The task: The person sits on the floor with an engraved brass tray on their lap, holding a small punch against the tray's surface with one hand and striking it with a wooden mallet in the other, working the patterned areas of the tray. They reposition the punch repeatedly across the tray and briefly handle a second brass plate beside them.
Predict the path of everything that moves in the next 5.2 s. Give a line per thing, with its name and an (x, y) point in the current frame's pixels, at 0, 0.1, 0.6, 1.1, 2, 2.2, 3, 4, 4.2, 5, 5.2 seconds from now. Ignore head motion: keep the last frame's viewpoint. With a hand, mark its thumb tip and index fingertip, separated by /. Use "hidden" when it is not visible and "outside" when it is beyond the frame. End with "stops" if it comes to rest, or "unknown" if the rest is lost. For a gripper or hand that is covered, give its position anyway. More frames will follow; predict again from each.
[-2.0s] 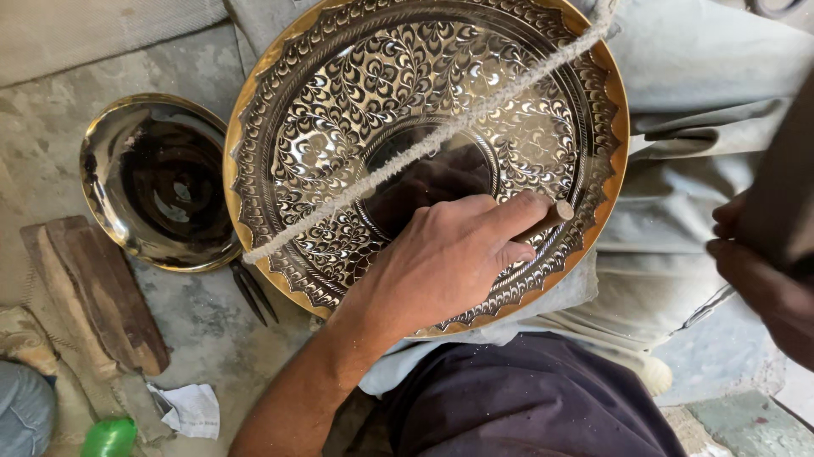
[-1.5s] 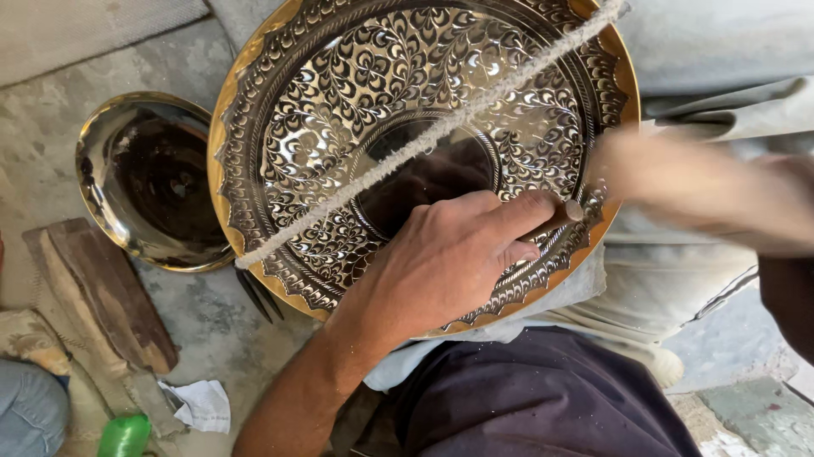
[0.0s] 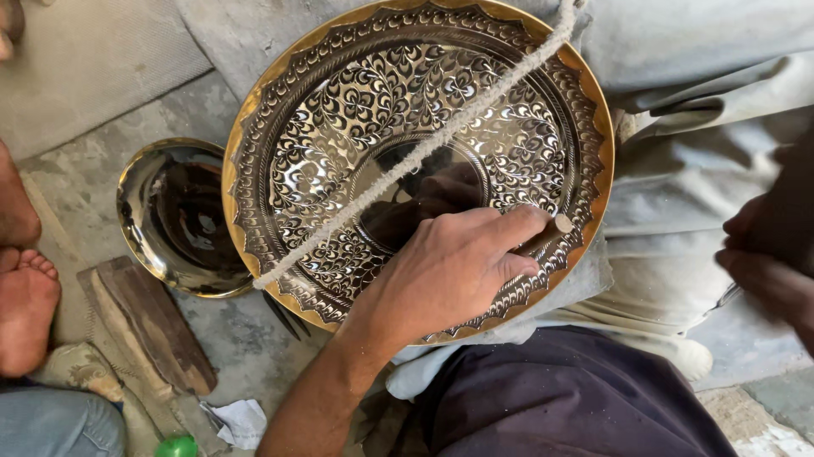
wooden mallet stick: (789, 209) (709, 195) (663, 231) (717, 189) (716, 211) (651, 237) (687, 214) (671, 252) (668, 259) (656, 163) (623, 212)
small engraving punch: (547, 234) (545, 234) (533, 242) (549, 236) (528, 254) (518, 257) (533, 251) (531, 261) (506, 249) (489, 246) (487, 242)
left hand: (536, 267)/(536, 227) (537, 267)/(535, 226) (532, 266)/(534, 228) (534, 264)/(545, 223) (524, 287)/(529, 244) (521, 286)/(524, 244) (522, 279)/(531, 238) (516, 294)/(524, 251) (514, 280)/(512, 239) (502, 268)/(491, 239) (501, 267)/(490, 238)
right hand: (746, 256)/(747, 209) (737, 257)/(733, 226) (713, 265)/(712, 239) (701, 274)/(699, 245) (709, 261)/(698, 227) (699, 257)/(687, 222) (696, 267)/(669, 230) (658, 292)/(629, 247) (665, 287)/(638, 240) (676, 258)/(646, 204) (680, 259)/(649, 203)

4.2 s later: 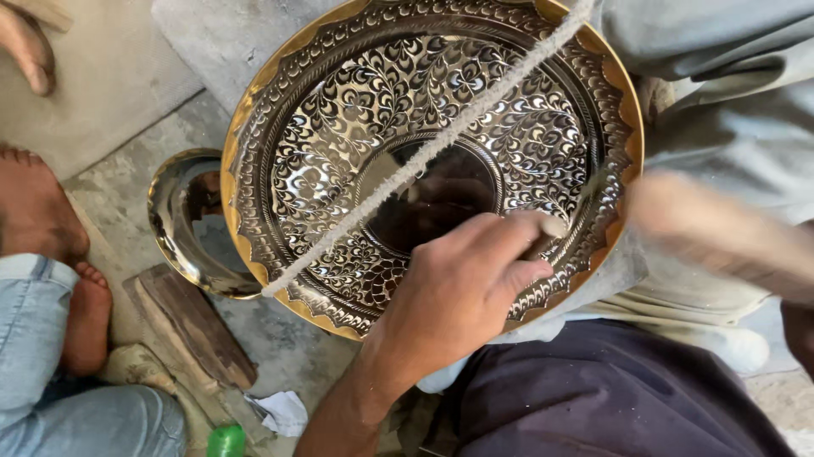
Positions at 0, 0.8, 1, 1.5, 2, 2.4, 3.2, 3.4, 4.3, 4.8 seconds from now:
wooden mallet stick: (738, 237) (721, 124) (680, 186) (710, 205) outside outside (633, 68) (413, 177) (359, 263) (346, 271)
small engraving punch: (542, 239) (522, 236) (519, 232) (523, 257) (328, 344) (278, 430) (375, 290) (367, 289) (380, 319) hidden
left hand: (553, 274)/(548, 227) (538, 260)/(523, 228) (537, 259)/(522, 227) (532, 280)/(512, 254) (332, 340)/(326, 334) (308, 428)/(301, 418) (410, 285)/(380, 279) (403, 281)/(381, 283) (390, 275)/(377, 275) (396, 269)/(383, 272)
right hand: (734, 270)/(699, 217) (749, 235)/(709, 174) (755, 237)/(713, 172) outside/(793, 166) outside outside (777, 178)/outside (632, 175)/(409, 2) (513, 203)/(262, 131) (502, 195)/(261, 134)

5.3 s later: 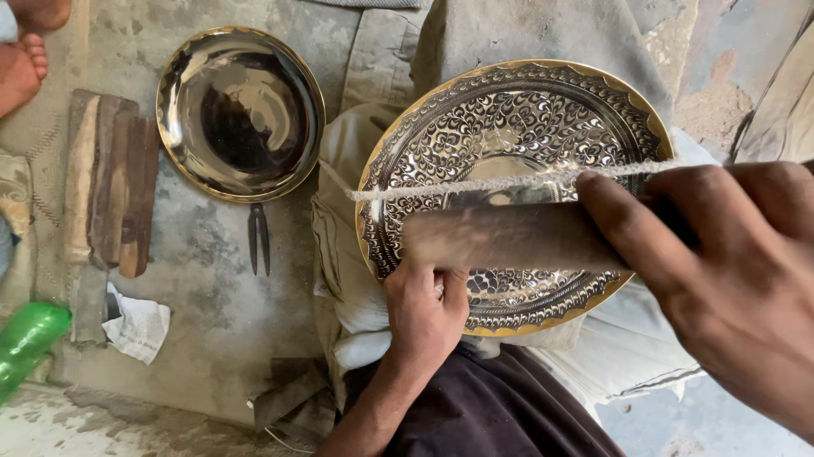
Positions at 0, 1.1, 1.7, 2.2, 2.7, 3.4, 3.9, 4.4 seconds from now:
wooden mallet stick: (541, 236) (549, 260) (502, 213) (517, 256) (495, 219) (522, 239) (540, 255) (727, 310)
small engraving punch: hidden (437, 286) (436, 261) (438, 261) (441, 262) hidden hidden (293, 264)
left hand: (464, 256)/(457, 247) (467, 267)/(446, 258) (465, 268)/(448, 261) (450, 271)/(442, 264) (458, 267)/(446, 258) (462, 263)/(444, 256) (447, 268)/(428, 243) (339, 269)/(304, 252)
right hand: (657, 252)/(593, 167) (663, 274)/(622, 194) (619, 281)/(585, 188) (629, 270)/(564, 195) (636, 250)/(564, 171) (603, 224)/(551, 157) (671, 273)/(632, 199) (691, 315)/(706, 313)

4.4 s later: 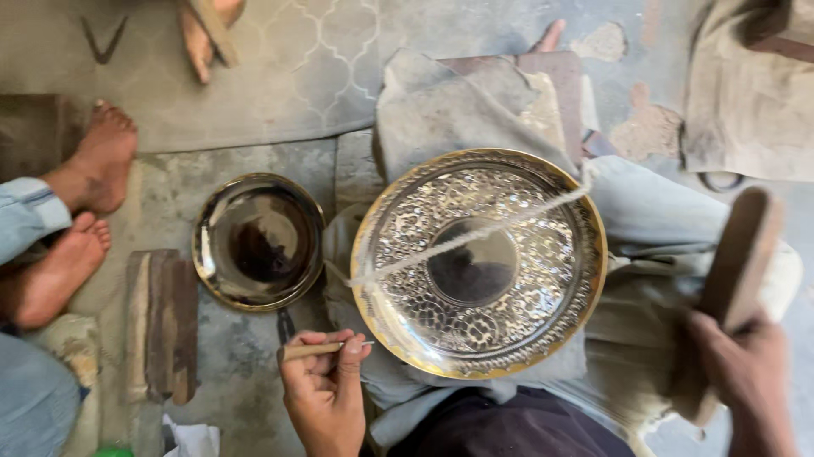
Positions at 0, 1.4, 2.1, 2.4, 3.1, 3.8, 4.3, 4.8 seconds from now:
wooden mallet stick: (725, 298) (698, 313) (662, 326) (626, 344) (630, 340) (597, 347) (619, 355) (587, 373)
small engraving punch: (318, 349) (403, 302) (507, 301) (505, 301) (493, 312) (489, 313) (495, 319) (491, 320)
left hand: (355, 344)/(325, 337) (427, 320)/(415, 300) (502, 323)/(510, 291) (500, 325)/(506, 293) (486, 334)/(501, 302) (485, 332)/(496, 307) stops
right hand: (694, 312)/(710, 306) (660, 318)/(666, 317) (649, 364)/(680, 322) (630, 376)/(661, 334) (622, 366)/(643, 322) (597, 372)/(616, 327) (595, 390)/(612, 346) (593, 403)/(609, 355)

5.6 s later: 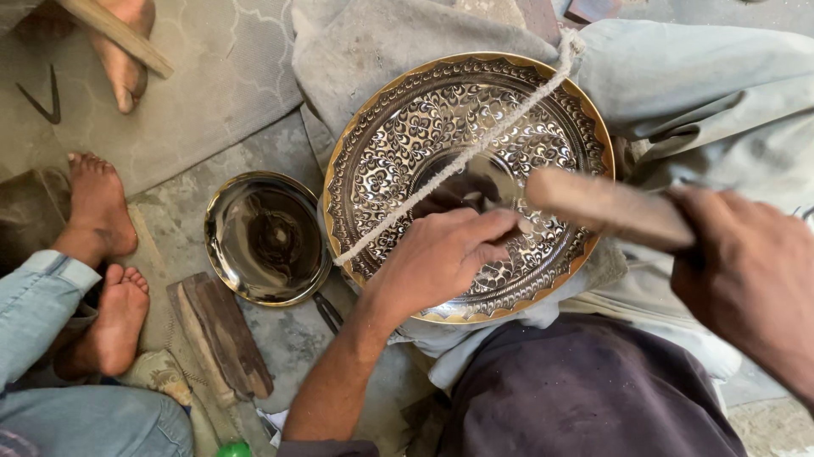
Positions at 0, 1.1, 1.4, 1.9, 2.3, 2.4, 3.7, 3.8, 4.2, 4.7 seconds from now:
wooden mallet stick: (636, 216) (575, 170) (551, 206) (565, 186) (546, 197) (556, 203) (648, 171) (648, 171) (661, 146) (591, 201)
small engraving punch: (513, 234) (461, 236) (463, 239) (461, 238) (461, 237) (461, 245) (483, 228) (495, 225) (496, 224) (493, 231)
left hand: (503, 245)/(507, 221) (483, 247)/(467, 235) (483, 249)/(467, 238) (483, 252)/(466, 244) (481, 249)/(466, 231) (481, 250)/(465, 232) (496, 243)/(483, 216) (505, 244)/(496, 213) stops
right hand: (668, 249)/(679, 198) (630, 209)/(572, 140) (636, 223)/(582, 146) (642, 226)/(610, 154) (654, 223)/(603, 148) (646, 230)/(596, 152) (711, 196)/(695, 136) (720, 193)/(693, 136) (693, 213)/(635, 167) (665, 208)/(621, 148)

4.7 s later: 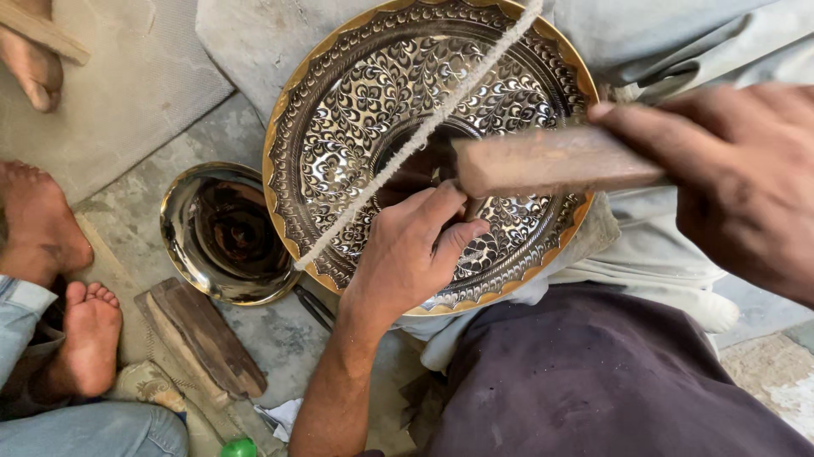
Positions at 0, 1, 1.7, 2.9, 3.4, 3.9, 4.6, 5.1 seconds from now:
wooden mallet stick: (585, 160) (609, 162) (736, 138) (653, 168) (748, 139) (655, 194) (761, 212) (604, 172)
small engraving punch: (472, 208) (474, 198) (475, 194) (511, 192) (514, 190) (517, 193) (523, 187) outside
left hand: (484, 223)/(477, 187) (481, 224)/(475, 184) (479, 218)/(477, 176) (505, 216)/(511, 178) (504, 218)/(513, 180) (504, 218)/(516, 181) (510, 212)/(521, 175) (290, 39)/outside
right hand: (673, 160)/(620, 91) (723, 181)/(657, 116) (674, 183)/(667, 128) (681, 199)/(673, 148) (668, 221)/(660, 194) (688, 237)/(674, 183) (686, 243)/(691, 216) (574, 218)/(607, 141)

